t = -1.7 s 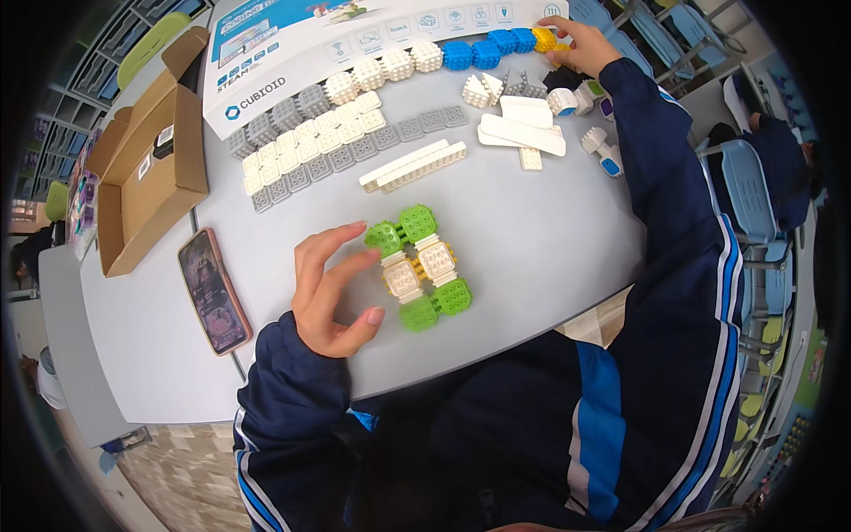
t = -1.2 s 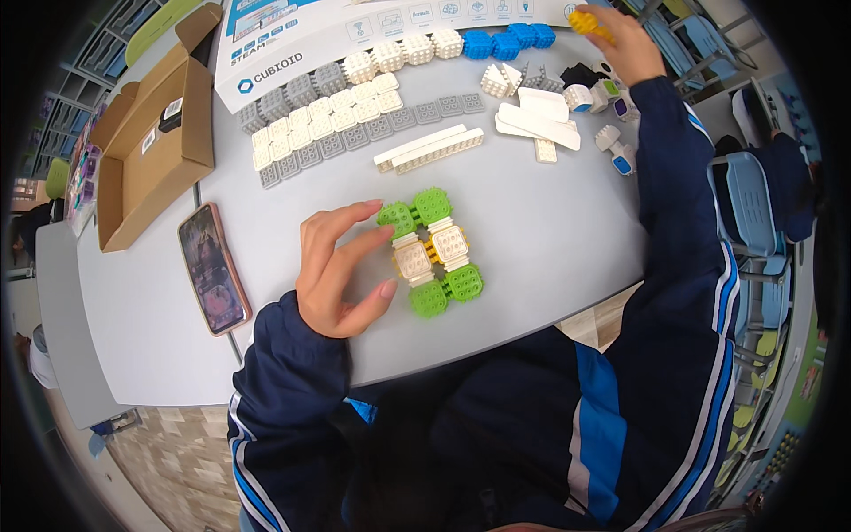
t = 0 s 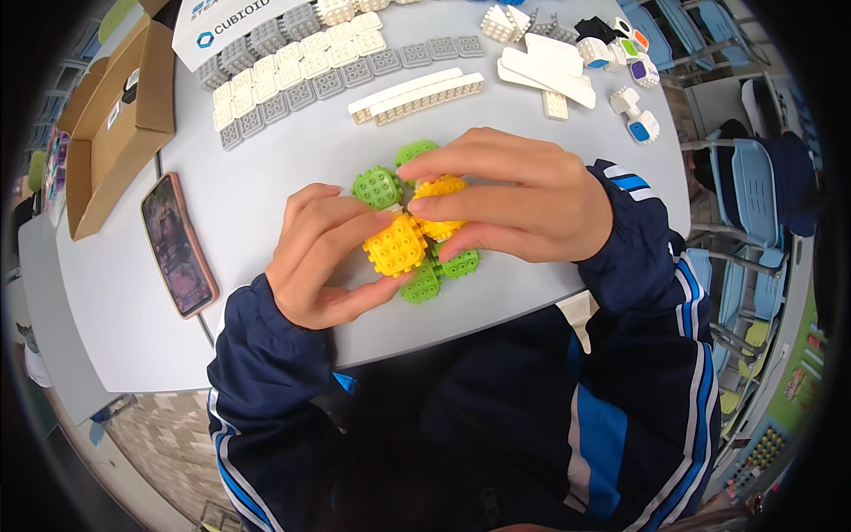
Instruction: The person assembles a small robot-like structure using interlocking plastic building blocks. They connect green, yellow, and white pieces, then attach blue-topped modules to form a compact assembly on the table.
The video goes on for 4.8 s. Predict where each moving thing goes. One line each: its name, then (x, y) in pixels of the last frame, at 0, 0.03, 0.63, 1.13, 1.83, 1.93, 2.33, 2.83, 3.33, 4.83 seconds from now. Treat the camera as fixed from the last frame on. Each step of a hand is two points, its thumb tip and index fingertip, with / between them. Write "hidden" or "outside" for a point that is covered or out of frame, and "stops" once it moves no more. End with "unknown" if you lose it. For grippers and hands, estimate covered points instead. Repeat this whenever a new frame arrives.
green-ended block assembly: (398, 239) (397, 240) (399, 227) (396, 228) (401, 232) (402, 230) (397, 232) (397, 227) (382, 217) (313, 288)
green-ended block assembly: (439, 213) (438, 214) (452, 202) (455, 201) (450, 202) (449, 200) (448, 203) (439, 200) (468, 200) (546, 226)
yellow studded cube: (395, 246) (395, 245) (395, 234) (392, 231) (397, 238) (397, 235) (393, 237) (393, 232) (347, 207) (326, 225)
yellow studded cube: (440, 206) (439, 207) (455, 196) (458, 197) (462, 202) (464, 199) (468, 202) (451, 193) (481, 148) (518, 181)
left hand: (389, 270)/(377, 216) (390, 269)/(378, 216) (394, 265)/(379, 207) (393, 261)/(378, 200) (395, 264)/(383, 206) (395, 263)/(381, 205) (386, 263)/(373, 210) (408, 319)/(357, 197) (417, 290)/(318, 153) (358, 327)/(334, 196)
right hand: (452, 253)/(424, 209) (452, 254)/(421, 211) (468, 244)/(435, 209) (476, 233)/(441, 189) (457, 239)/(431, 198) (455, 240)/(431, 199) (458, 252)/(424, 197) (496, 266)/(435, 214) (544, 250)/(447, 93) (512, 269)/(491, 162)

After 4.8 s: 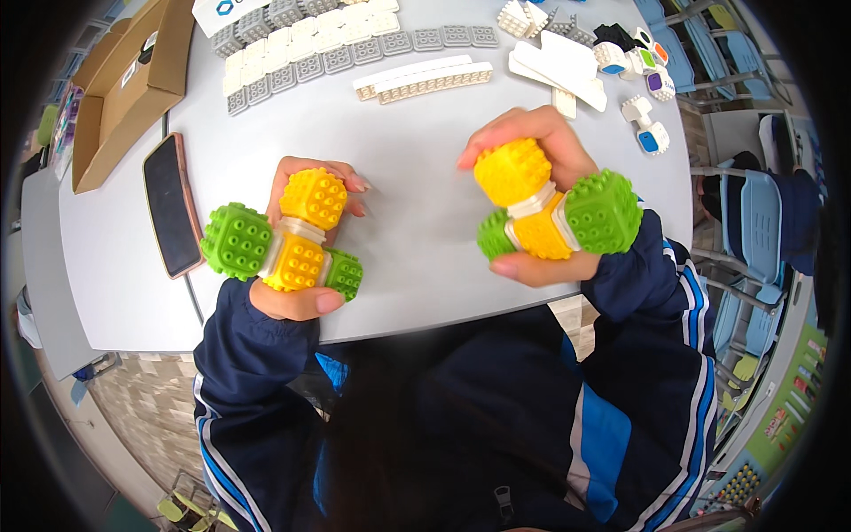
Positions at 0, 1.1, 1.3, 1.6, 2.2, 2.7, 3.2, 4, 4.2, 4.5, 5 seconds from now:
green-ended block assembly: (294, 261) (309, 293) (317, 298) (348, 319) (364, 240) (386, 213) (384, 215) (362, 233) stops
green-ended block assembly: (541, 227) (483, 190) (496, 213) (480, 280) (446, 213) (424, 191) (439, 204) (448, 201) stops
yellow studded cube: (314, 198) (304, 229) (314, 241) (347, 270) (342, 198) (372, 200) (382, 205) (357, 217) stops
yellow studded cube: (512, 172) (492, 140) (498, 151) (477, 221) (439, 183) (434, 171) (452, 200) hidden hidden hidden hidden
left hand: (334, 306)/(329, 172) (360, 316)/(323, 192) (362, 303)/(335, 207) (391, 341)/(370, 235) (420, 240)/(351, 160) (383, 231)/(403, 174) (353, 237)/(408, 188) (319, 203)/(342, 177) (356, 129)/(352, 135) (369, 136)/(376, 125) (387, 117)/(385, 86)
right hand: (500, 267)/(487, 152) (456, 208)/(479, 109) (474, 244)/(482, 128) (465, 293)/(455, 200) (430, 236)/(411, 176) (471, 226)/(401, 185) (513, 248)/(412, 208) (359, 149)/(385, 149) (377, 159)/(380, 144) (381, 162)/(389, 151) (388, 132)/(382, 102)

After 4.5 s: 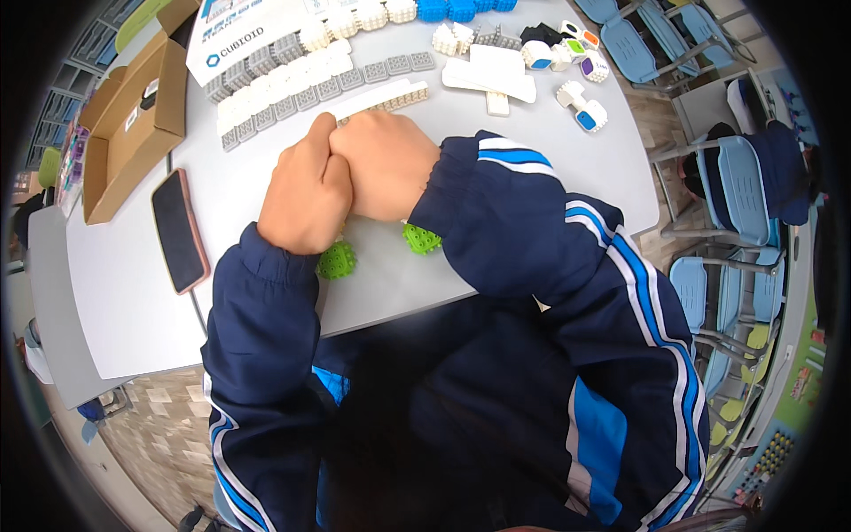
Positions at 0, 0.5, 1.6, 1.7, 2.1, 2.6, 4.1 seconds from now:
green-ended block assembly: (335, 242) (335, 242) (335, 242) (338, 215) (340, 208) stops
green-ended block assembly: (418, 223) (418, 223) (418, 223) (418, 223) (418, 223) (418, 223) (405, 193)
flat white connector strip: (496, 64) (496, 64) (503, 63) (502, 63) (518, 35) (366, 232) (370, 222)
left hand: (329, 154)/(336, 146) (338, 136)/(336, 113) (337, 246)/(356, 192) (340, 242)/(356, 189) (345, 233)/(355, 171) (359, 254)/(359, 161) (360, 240)/(357, 168)
right hand: (344, 176)/(350, 167) (344, 150)/(337, 127) (516, 71)/(506, 51) (514, 71)/(504, 51) (513, 39)/(504, 22) (406, 225)/(373, 231) (394, 232)/(356, 153)

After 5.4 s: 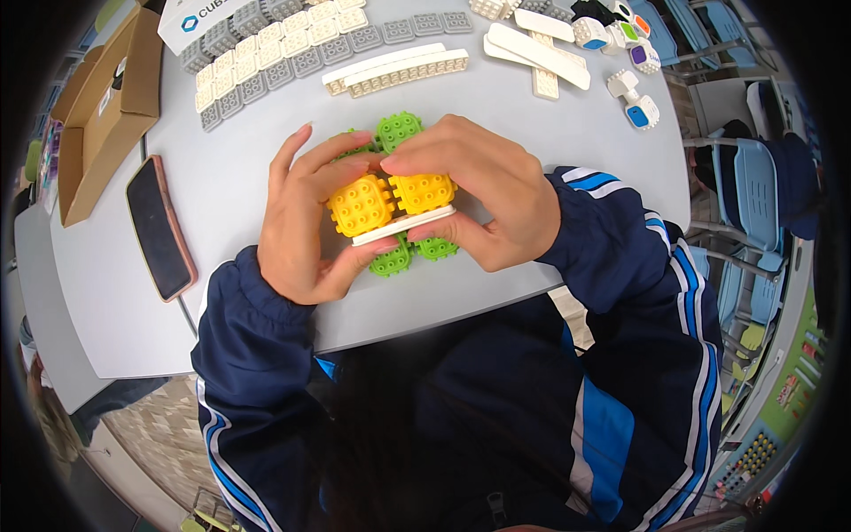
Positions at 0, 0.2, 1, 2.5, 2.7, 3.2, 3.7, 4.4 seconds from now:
yellow studded cube: (360, 206) (365, 202) (360, 201) (357, 211) (355, 206) (361, 222) (363, 224) (367, 231)
yellow studded cube: (423, 188) (424, 186) (422, 185) (417, 192) (416, 189) (421, 202) (422, 204) (424, 211)
flat white connector strip: (403, 225) (407, 220) (399, 221) (393, 231) (390, 226) (399, 243) (402, 244) (404, 253)
left hand: (390, 235)/(367, 163) (391, 227)/(363, 166) (391, 220)/(355, 166) (383, 245)/(362, 175) (382, 237)/(362, 165) (386, 252)/(364, 186) (384, 255)/(360, 188) (388, 263)/(360, 192)
right hand: (422, 225)/(402, 172) (420, 207)/(399, 165) (416, 212)/(402, 166) (417, 249)/(399, 167) (414, 239)/(395, 160) (419, 245)/(400, 174) stops

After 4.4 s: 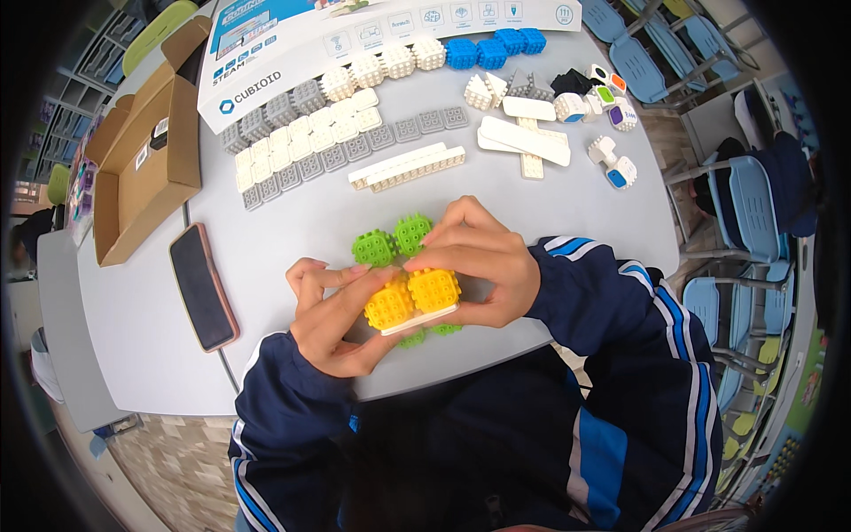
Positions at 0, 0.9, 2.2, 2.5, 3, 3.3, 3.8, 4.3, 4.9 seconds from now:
green-ended block assembly: (391, 293) (393, 293) (405, 304) stops
blue-topped white motor module: (570, 108) (570, 108) (578, 100) (575, 98) (488, 160) (472, 175) (479, 167) (446, 198) (410, 213)
small white square connector: (367, 120) (367, 120) (367, 120) (367, 120) (369, 126) (371, 125) (362, 107) (410, 193) (379, 215)
left hand: (407, 328)/(383, 272) (405, 321)/(386, 265) (402, 320)/(387, 260) (343, 143)/(344, 131) (356, 135)/(357, 129) (366, 130)/(368, 113) (354, 114)/(362, 97) (406, 201)/(407, 176) (381, 229)/(375, 204)
right hand: (433, 317)/(415, 265) (431, 321)/(416, 264) (586, 111)/(582, 83) (578, 114)/(589, 77) (508, 173)/(501, 134) (481, 201)/(482, 153) (510, 151)/(471, 141) (451, 223)/(435, 177) (409, 233)/(392, 197)

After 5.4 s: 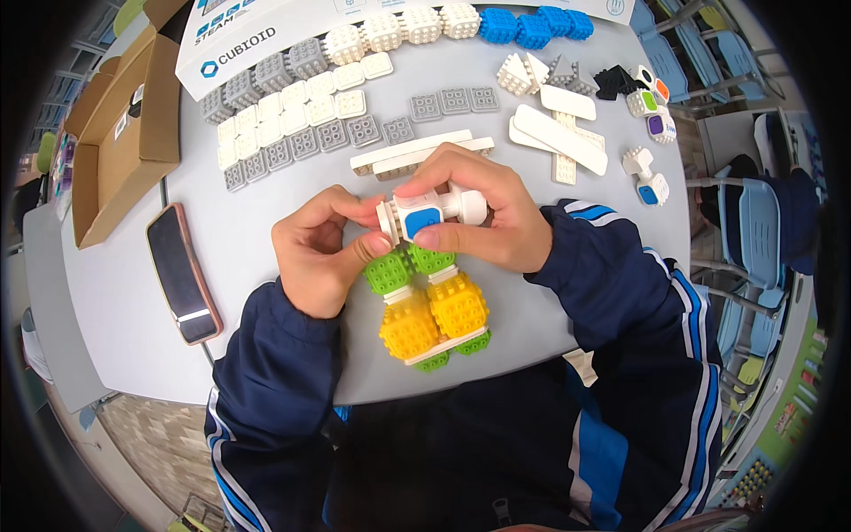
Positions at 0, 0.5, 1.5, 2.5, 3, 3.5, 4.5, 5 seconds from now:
blue-topped white motor module: (423, 218) (424, 220) (416, 216) (683, 165) (391, 160) (426, 182) (430, 191) (431, 198)
blue-topped white motor module: (650, 188) (650, 188) (650, 188) (655, 187) (400, 213) (349, 188) (365, 218) (362, 222)
small white square connector: (387, 222) (390, 223) (388, 219) (367, 190) (354, 170) (389, 185) (394, 204) (394, 210)
left hand: (392, 240)/(381, 208) (393, 241)/(382, 212) (383, 227)/(375, 200) (355, 188)/(373, 169) (391, 227)/(357, 151) (329, 204)/(310, 183) (352, 220)/(358, 171) (357, 223)/(360, 199)
right hand: (422, 243)/(405, 202) (423, 245)/(405, 203) (411, 244)/(394, 193) (641, 192)/(676, 161) (410, 240)/(378, 159) (430, 212)/(425, 154) (434, 221)/(422, 168) (432, 230)/(420, 176)

